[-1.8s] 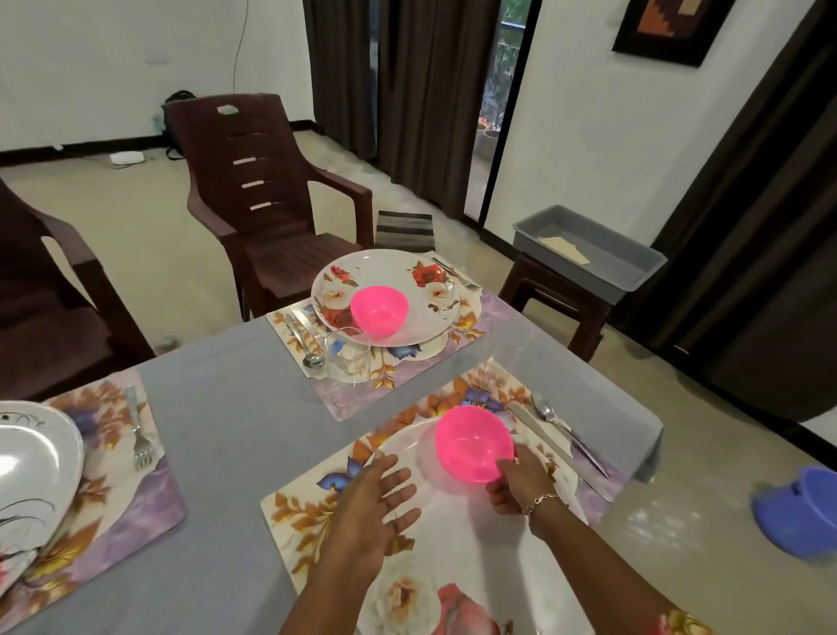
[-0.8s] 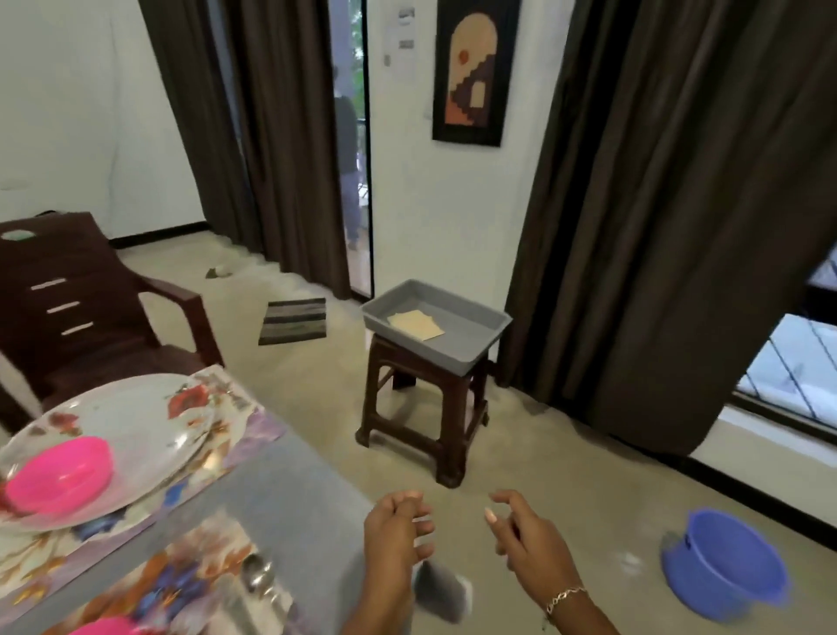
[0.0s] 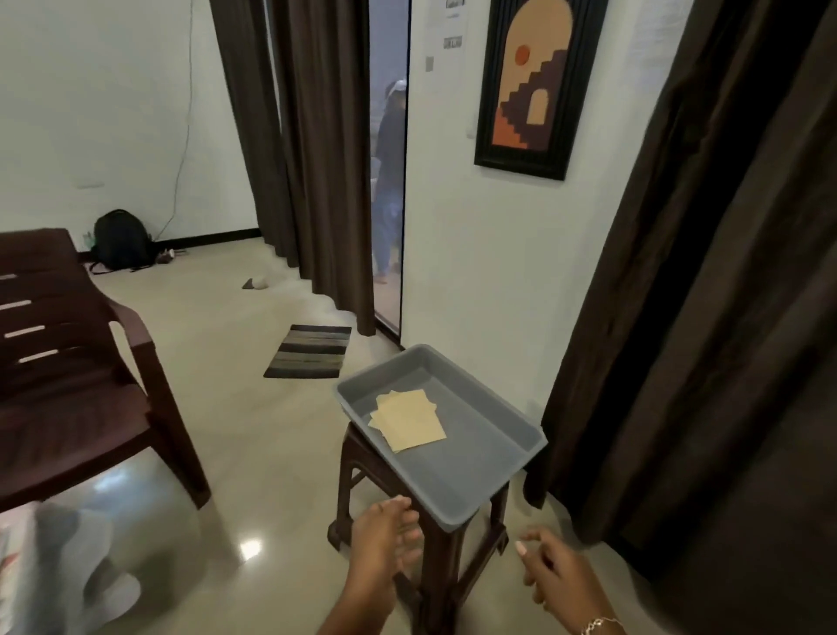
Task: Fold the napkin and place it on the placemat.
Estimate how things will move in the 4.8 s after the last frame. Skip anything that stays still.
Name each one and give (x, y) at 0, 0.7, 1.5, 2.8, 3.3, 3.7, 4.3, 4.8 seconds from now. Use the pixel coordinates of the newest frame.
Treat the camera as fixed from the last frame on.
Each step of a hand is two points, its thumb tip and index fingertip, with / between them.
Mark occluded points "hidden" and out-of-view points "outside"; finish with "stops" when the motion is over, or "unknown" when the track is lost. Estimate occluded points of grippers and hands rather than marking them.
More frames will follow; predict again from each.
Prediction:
beige napkin: (409, 420) (409, 420) (409, 411) (421, 345) (315, 401) outside hidden hidden
left hand: (401, 501)/(411, 504) (395, 393)/(400, 392) (387, 402)/(388, 405) (383, 363)/(381, 356) (220, 452)/(235, 440) outside unknown
right hand: (516, 548)/(515, 551) (463, 417)/(467, 416) (430, 434)/(437, 434) (444, 303)/(445, 304) (352, 350)/(350, 345) (125, 585)/(111, 576) outside outside

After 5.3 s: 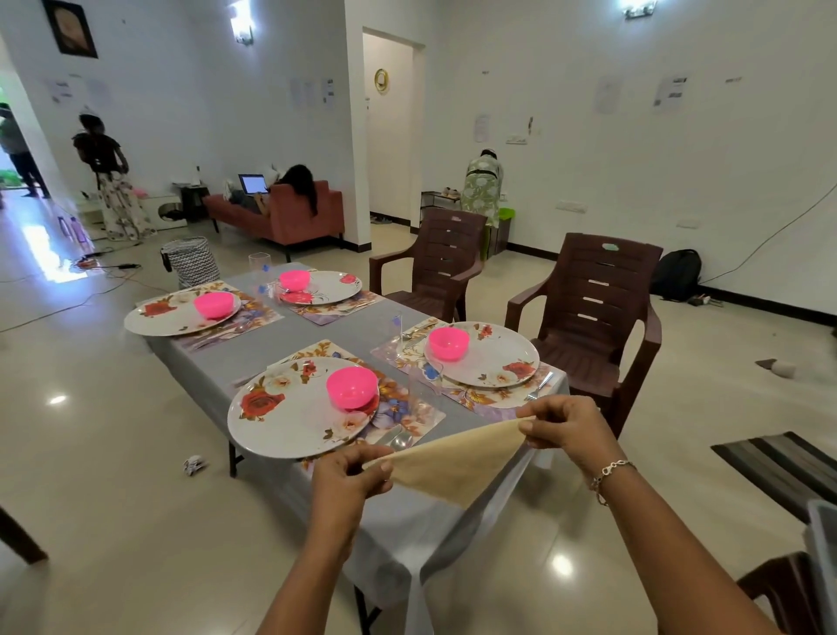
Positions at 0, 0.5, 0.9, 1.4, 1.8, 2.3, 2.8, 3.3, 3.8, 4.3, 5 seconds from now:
beige napkin: (458, 461) (475, 481) (477, 495) (463, 481) (444, 482) (426, 475) (425, 487) stops
left hand: (389, 466)/(395, 452) (433, 456)/(416, 429) (479, 441)/(487, 434) (434, 478)/(445, 483) (390, 507)/(396, 510) (381, 490)/(381, 489) (382, 492)/(372, 501) (428, 478)/(415, 483) (655, 566)/(643, 557) outside outside
right hand: (521, 425)/(515, 415) (491, 411)/(488, 410) (472, 406)/(468, 406) (463, 402)/(467, 412) (459, 422)/(469, 429) (445, 444)/(454, 436) (440, 447)/(447, 441) (496, 485)/(500, 479) (728, 624)/(734, 615) outside outside

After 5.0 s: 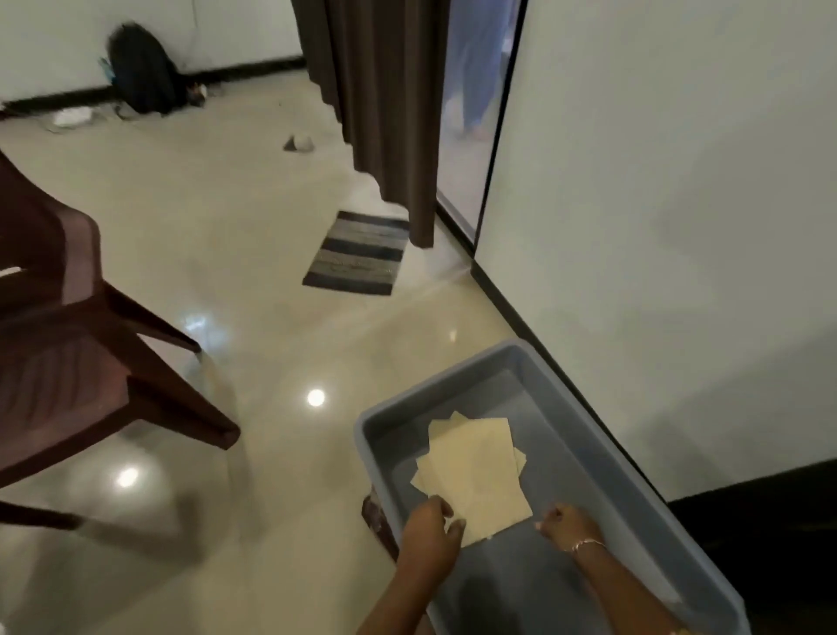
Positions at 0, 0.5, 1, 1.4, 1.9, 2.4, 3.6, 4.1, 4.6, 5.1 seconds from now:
beige napkin: (476, 477) (470, 471) (483, 473) (561, 557) outside outside hidden hidden hidden hidden
left hand: (460, 510)/(452, 512) (457, 497)/(446, 495) (459, 503)/(454, 510) (518, 562)/(511, 579) outside outside unknown
right hand: (538, 527)/(549, 533) (506, 512)/(519, 512) (518, 480)/(529, 479) (589, 518)/(611, 529) outside unknown

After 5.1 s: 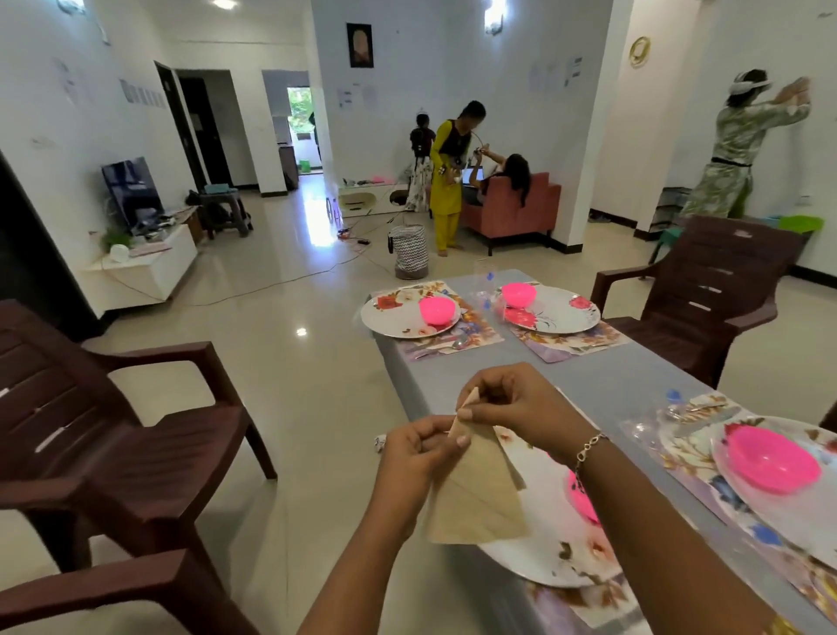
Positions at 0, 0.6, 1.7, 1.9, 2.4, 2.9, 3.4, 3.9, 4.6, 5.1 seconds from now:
beige napkin: (476, 490) (377, 403) (469, 374) (474, 369) (480, 370) (470, 359) (476, 364) stops
left hand: (472, 437)/(471, 427) (324, 411)/(329, 408) (426, 365)/(424, 362) (434, 363)/(433, 359) (437, 366)/(438, 363) (447, 346)/(435, 364) (549, 464)/(536, 480) outside unknown
right hand: (459, 414)/(457, 411) (386, 342)/(387, 345) (490, 340)/(490, 335) (494, 337)/(494, 332) (459, 358)/(476, 373) (445, 342)/(483, 350) (526, 502)/(551, 508) outside unknown

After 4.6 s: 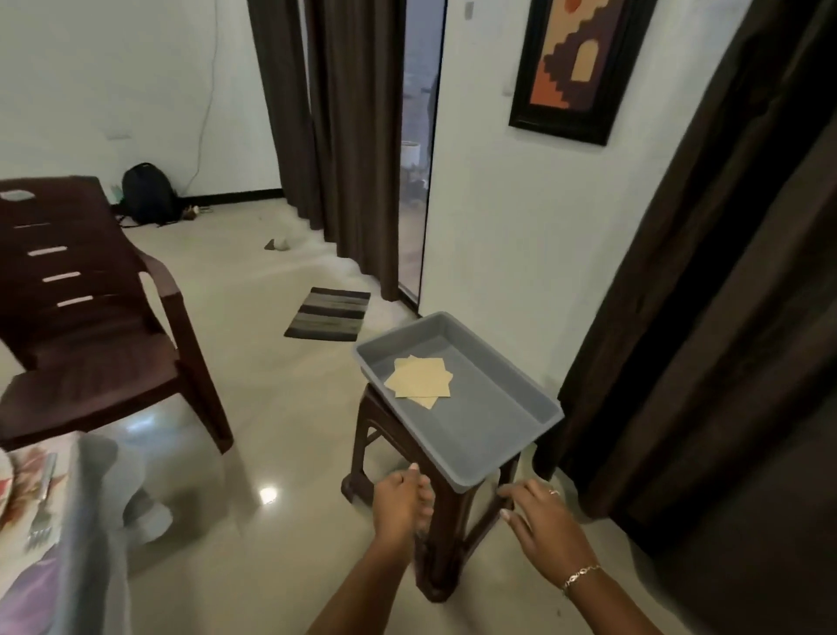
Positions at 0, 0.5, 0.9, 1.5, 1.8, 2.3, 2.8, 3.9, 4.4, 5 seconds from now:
beige napkin: (421, 378) (421, 378) (421, 378) (420, 373) (419, 366) (435, 306) (271, 272) outside outside outside
left hand: (413, 469)/(426, 485) (419, 376)/(423, 375) (404, 364)/(409, 363) (406, 372)/(407, 369) (400, 367)/(403, 365) (395, 362)/(397, 363) (234, 309)/(269, 318) outside outside outside
right hand: (503, 507)/(493, 493) (483, 393)/(481, 390) (463, 392)/(459, 387) (438, 390)/(443, 385) (440, 376)/(441, 372) (437, 292)/(438, 291) (283, 235)/(272, 248) outside outside outside

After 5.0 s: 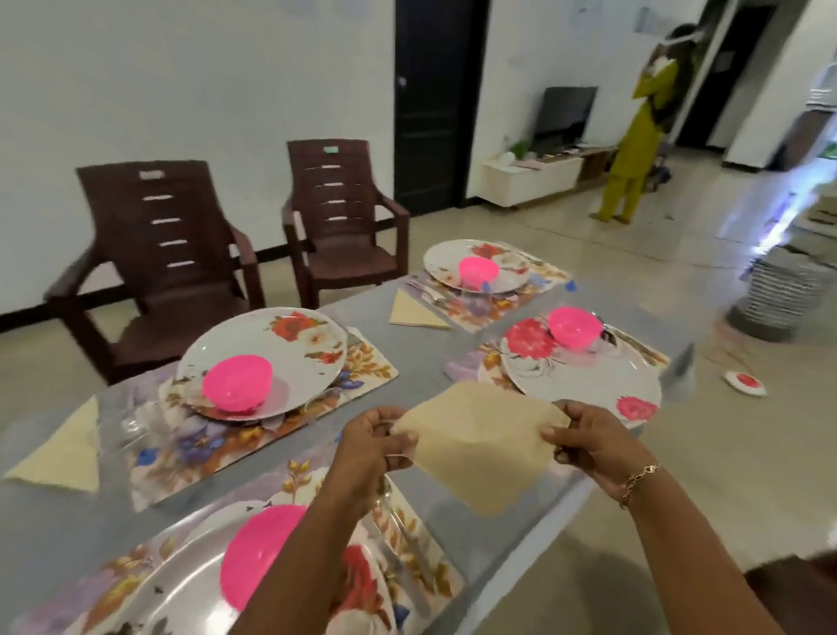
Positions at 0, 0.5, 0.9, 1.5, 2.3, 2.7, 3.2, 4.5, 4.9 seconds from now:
beige napkin: (481, 443) (456, 379) (462, 384) (477, 379) (478, 393) (484, 395) (482, 395) (463, 406) (470, 403)
left hand: (413, 437)/(410, 417) (399, 409)/(401, 390) (401, 416)/(409, 396) (419, 389)/(408, 374) (448, 342)/(454, 337) (447, 345)/(444, 333) (427, 330)/(421, 324) (421, 338)/(430, 328) (436, 385)/(444, 375)
right hand: (526, 447)/(528, 422) (501, 356)/(498, 343) (499, 347)/(498, 335) (474, 313)/(472, 310) (452, 332)/(448, 319) (441, 331)/(446, 335) (440, 328)/(442, 331) (406, 333)/(416, 333) (408, 313)/(419, 323)

